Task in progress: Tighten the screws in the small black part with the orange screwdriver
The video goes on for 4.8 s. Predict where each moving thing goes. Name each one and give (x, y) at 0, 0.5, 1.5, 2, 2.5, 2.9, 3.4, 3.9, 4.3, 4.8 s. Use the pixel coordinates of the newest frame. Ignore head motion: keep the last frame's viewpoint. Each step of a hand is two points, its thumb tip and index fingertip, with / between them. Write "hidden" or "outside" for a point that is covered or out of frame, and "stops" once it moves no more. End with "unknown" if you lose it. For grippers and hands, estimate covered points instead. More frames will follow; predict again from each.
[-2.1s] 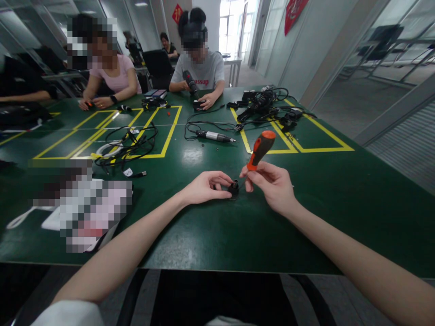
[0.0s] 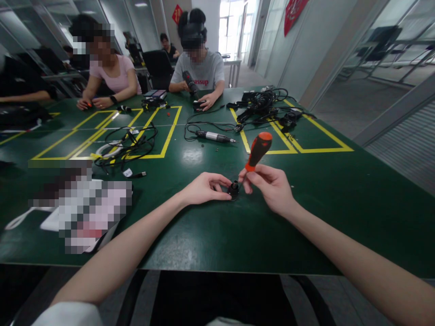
right hand: (265, 173)/(262, 180) (265, 173)/(262, 179) (263, 175)/(263, 178) (260, 177)/(264, 178) (260, 177)/(265, 179) (263, 175)/(261, 174) (257, 180)/(266, 179) (264, 176)/(262, 174) (263, 174)/(263, 178) (265, 172)/(263, 176)

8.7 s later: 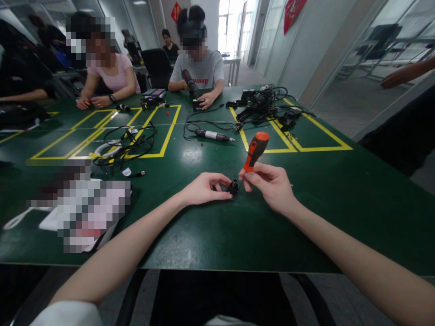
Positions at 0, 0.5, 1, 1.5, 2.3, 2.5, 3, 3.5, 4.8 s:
right hand: (262, 174)/(261, 178) (263, 172)/(266, 175) (263, 173)/(263, 173) (264, 172)/(261, 173) (259, 176)/(263, 176) (260, 176)/(262, 177) (261, 174)/(263, 174) (254, 181)/(262, 179) (263, 172)/(265, 173)

